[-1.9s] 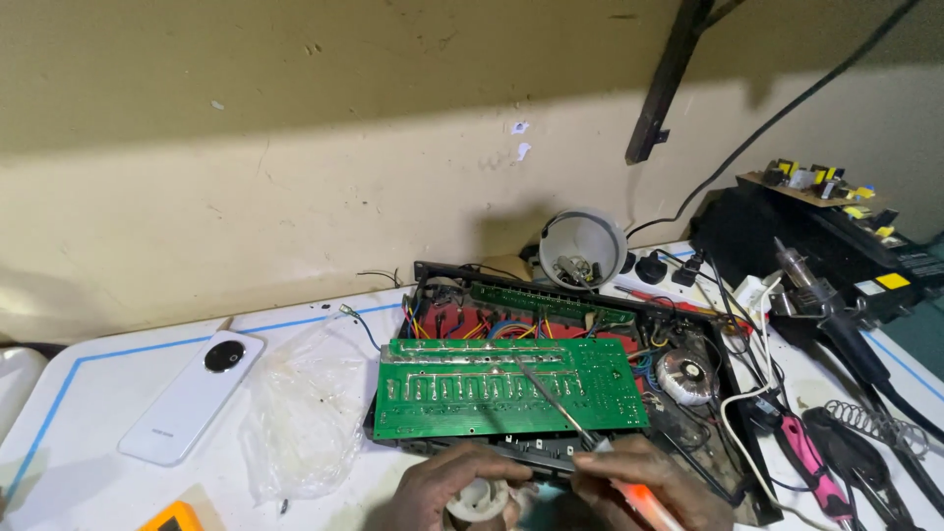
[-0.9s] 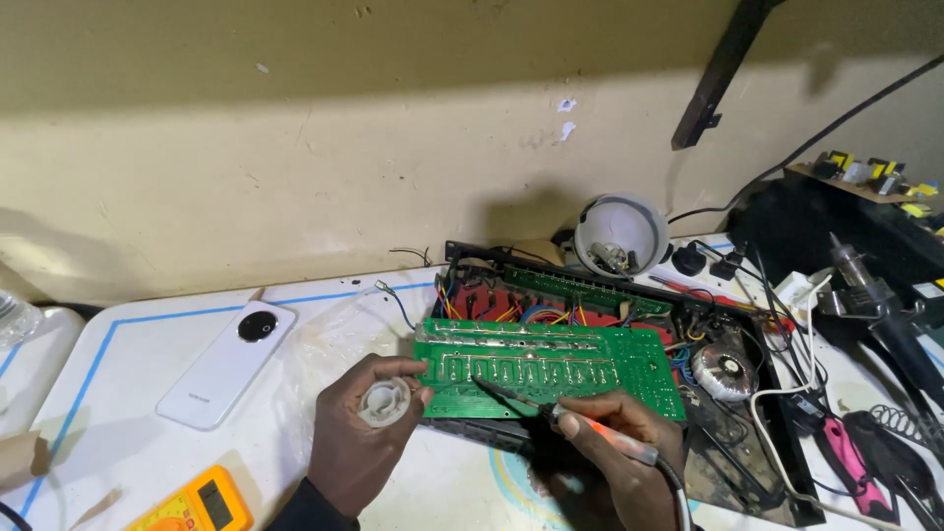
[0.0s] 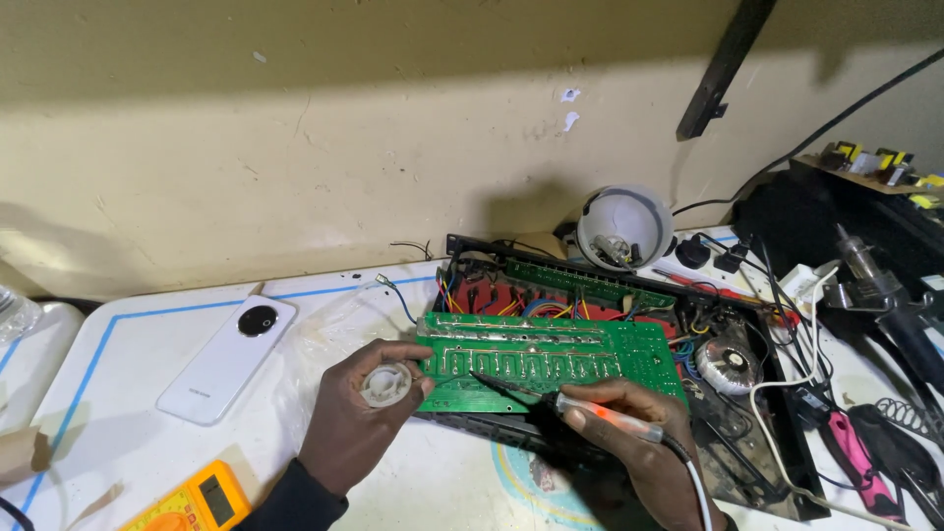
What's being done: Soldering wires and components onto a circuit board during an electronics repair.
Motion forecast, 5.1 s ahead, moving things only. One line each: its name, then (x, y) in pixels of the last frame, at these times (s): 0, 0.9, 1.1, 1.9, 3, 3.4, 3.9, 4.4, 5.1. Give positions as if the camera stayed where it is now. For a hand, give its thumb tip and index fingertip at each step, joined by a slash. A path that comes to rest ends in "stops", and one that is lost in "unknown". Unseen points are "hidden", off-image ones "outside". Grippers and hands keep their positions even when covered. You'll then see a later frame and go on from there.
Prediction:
white spool of solder wire: (385, 385) (385, 373) (386, 371) (391, 373) (404, 384) (405, 384) (407, 386) (413, 373) (420, 371)
left hand: (430, 381)/(432, 360) (431, 373)/(432, 352) (431, 373)/(432, 353) (431, 372)/(439, 357) (444, 375)/(449, 375) (444, 374)/(449, 373) (443, 376)/(451, 377) (449, 367)/(454, 367) (447, 368)/(456, 369)

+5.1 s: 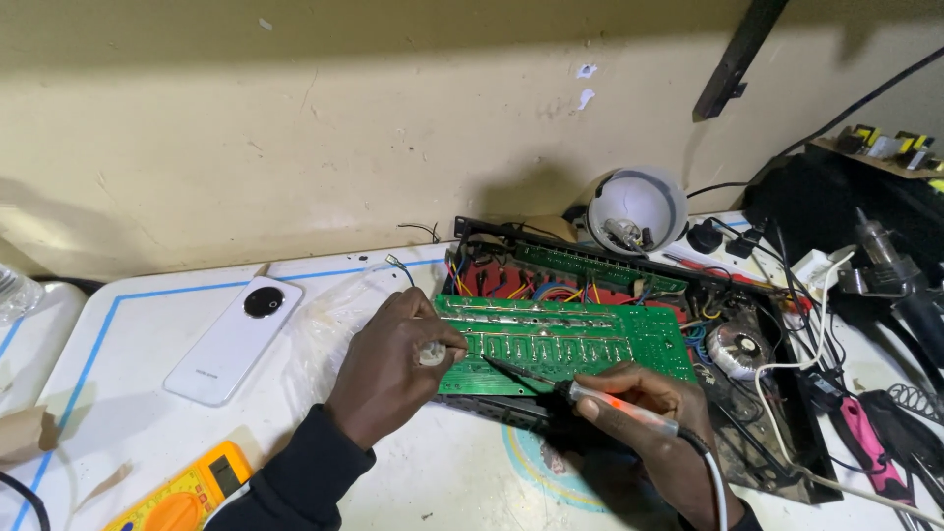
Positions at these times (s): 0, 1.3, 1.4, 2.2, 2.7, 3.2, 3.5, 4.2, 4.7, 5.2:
soldering iron with clear orange handle: (593, 397) (663, 383) (677, 389) (731, 414) (825, 413) (890, 418) (857, 410) (757, 414) (731, 438) (714, 408)
white spool of solder wire: (431, 353) (366, 322) (364, 329) (350, 347) stops
large green circuit board: (561, 348) (561, 348) (561, 348) (573, 342) (598, 299) (633, 285) (595, 343) (600, 374) (587, 418) (574, 398)
open black amplifier chassis: (627, 354) (627, 354) (627, 354) (627, 354) (627, 354) (627, 354) (627, 354) (609, 367) (620, 381) (608, 374)
left hand: (457, 350)/(466, 351) (404, 320)/(400, 320) (398, 329)/(391, 328) (474, 412)/(489, 303) (500, 318)/(488, 272) (529, 282)/(527, 252) (503, 354)/(497, 319) (488, 277)/(494, 251) (474, 316)/(473, 295) (500, 230)/(497, 226)
right hand: (583, 404)/(578, 387) (693, 387)/(669, 378) (712, 383)/(681, 375) (712, 428)/(724, 393) (797, 418)/(809, 377) (855, 401)/(856, 370) (827, 395)/(824, 366) (725, 413)/(729, 369) (694, 437)/(706, 394) (682, 413)/(692, 374)

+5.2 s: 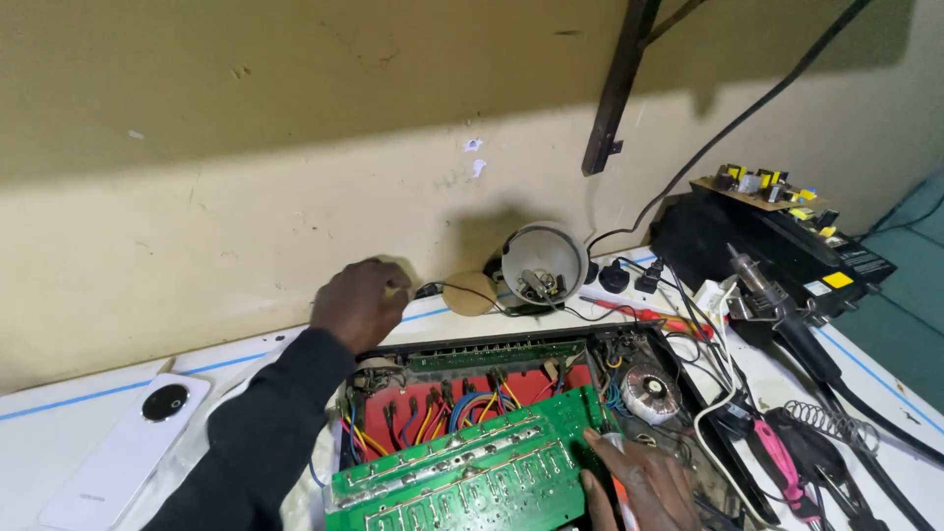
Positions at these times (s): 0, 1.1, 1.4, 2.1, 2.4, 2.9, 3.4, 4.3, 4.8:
soldering iron with clear orange handle: (615, 465) (616, 454) (616, 452) (626, 446) (528, 418) (491, 431) (495, 430) (489, 428) (490, 424)
large green circuit board: (472, 479) (486, 461) (485, 460) (499, 466) (476, 479) stops
thin metal scraping tool: hidden hidden hidden hidden hidden (528, 278) (563, 280) (530, 347) (532, 343)
left hand: (411, 300)/(411, 296) (425, 280)/(438, 274) (429, 264)/(440, 241) (460, 376)/(463, 374) (558, 459)/(543, 442) (496, 442)/(499, 443) (479, 429)/(517, 441) (495, 433)/(511, 439) (487, 428)/(518, 445)
right hand: (589, 473)/(592, 432) (595, 469)/(592, 427) (594, 469)/(594, 428) (607, 459)/(633, 428) (547, 463)/(538, 405) (551, 318)/(531, 305) (572, 303)/(556, 271) (561, 331)/(558, 335) (549, 342)/(550, 339)

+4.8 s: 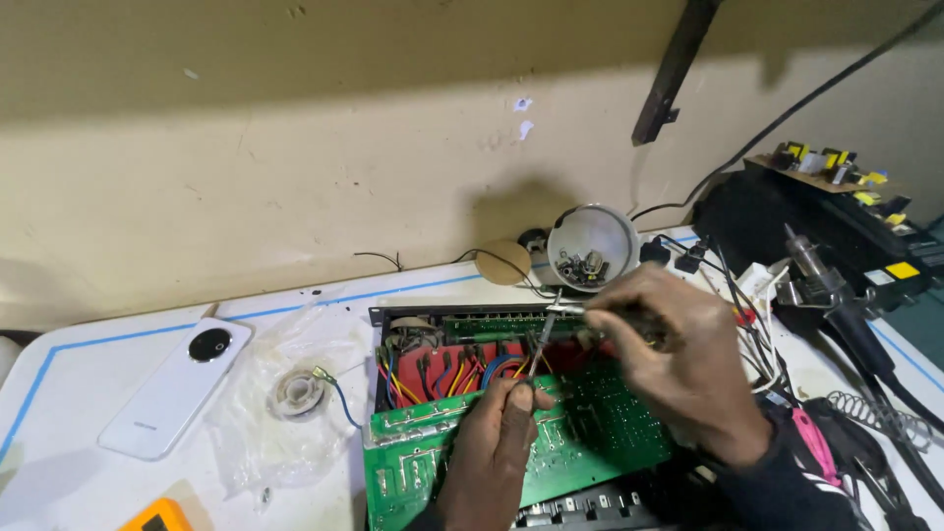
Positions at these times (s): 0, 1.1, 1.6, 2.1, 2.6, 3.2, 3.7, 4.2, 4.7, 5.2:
soldering iron with clear orange handle: (522, 388) (510, 383) (508, 388) (505, 385) (503, 383) (520, 379) (510, 387) stops
thin metal scraping tool: (575, 308) (544, 314) (560, 294) (549, 293) (549, 290) (595, 271) (557, 301) (587, 289) (568, 291) (592, 286)
left hand: (520, 391)/(549, 411) (516, 381)/(514, 403) (500, 366)/(537, 402) (492, 365)/(535, 405) (486, 363)/(532, 402) (521, 380)/(535, 385) (532, 389)/(516, 393) (539, 396)/(516, 396) (528, 391)/(521, 394) (529, 390)/(517, 391)
right hand: (592, 308)/(594, 305) (563, 312)/(564, 315) (576, 294)/(576, 297) (564, 301)/(563, 302) (563, 293)/(565, 296) (612, 277)/(614, 279) (571, 303)/(570, 305) (596, 302)/(597, 300) (604, 300)/(593, 292) (606, 292)/(607, 289)

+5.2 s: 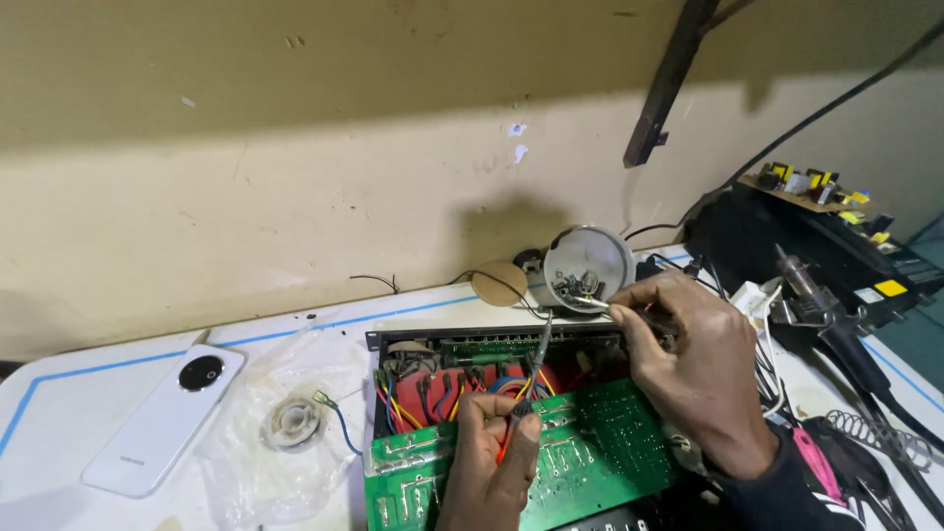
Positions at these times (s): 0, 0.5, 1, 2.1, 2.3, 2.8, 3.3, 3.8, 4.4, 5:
soldering iron with clear orange handle: (521, 409) (517, 403) (518, 400) (522, 410) (521, 412) (524, 404) (519, 404) (524, 412) (522, 399) (544, 412)
thin metal scraping tool: (597, 304) (563, 320) (568, 319) (592, 331) (570, 345) (563, 335) (557, 334) (589, 322) (612, 286) (592, 307)
left hand: (536, 410)/(523, 411) (508, 393)/(526, 417) (516, 401)/(528, 420) (536, 412)/(528, 413) (536, 410)/(526, 419) (526, 408)/(526, 421) (510, 400)/(534, 418) (510, 392)/(547, 420) (519, 401)/(525, 417) (517, 401)/(530, 392)
right hand: (612, 310)/(613, 307) (577, 328)/(580, 324) (588, 322)/(590, 318) (605, 338)/(605, 341) (585, 353)/(588, 348) (580, 353)/(581, 349) (573, 351)/(570, 347) (602, 334)/(601, 331) (626, 308)/(613, 266) (556, 500)/(529, 429)

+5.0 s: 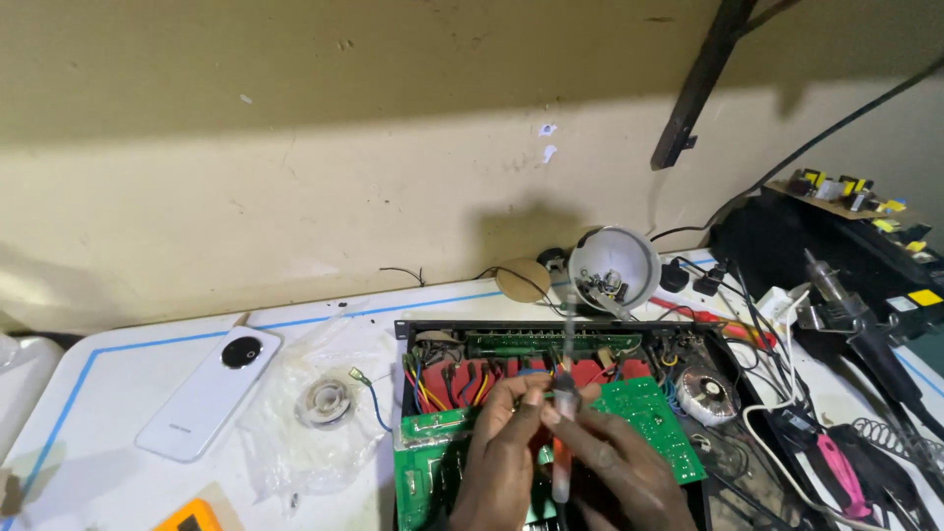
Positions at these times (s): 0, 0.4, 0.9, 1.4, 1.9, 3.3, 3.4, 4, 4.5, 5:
soldering iron with clear orange handle: (563, 401) (664, 416) (645, 440) (657, 433) (653, 427) (581, 447) (568, 460) (575, 468) (579, 471) (585, 474)
white spool of solder wire: (326, 401) (326, 401) (326, 407) (290, 346) (443, 442) (466, 473) (472, 476) (460, 470) (463, 485) (450, 460)
large green circuit board: (543, 454) (543, 454) (543, 454) (526, 467) (529, 479) (536, 525) stops
left hand: (538, 390)/(550, 384) (97, 294)/(305, 187) (345, 441)/(343, 361) (316, 361)/(312, 329) (485, 441)/(479, 449) (512, 472)/(516, 463) (515, 473)/(516, 465) (498, 466)/(495, 468) (503, 482)/(501, 475) (488, 459)/(485, 456)
right hand: (574, 483)/(549, 415) (639, 444)/(651, 412) (624, 445)/(638, 413) (645, 432)/(644, 403) (643, 430)/(640, 397) (541, 480)/(550, 420) (537, 492)/(545, 436) (539, 482)/(544, 444) (537, 497)/(547, 449) (556, 495)/(553, 453)

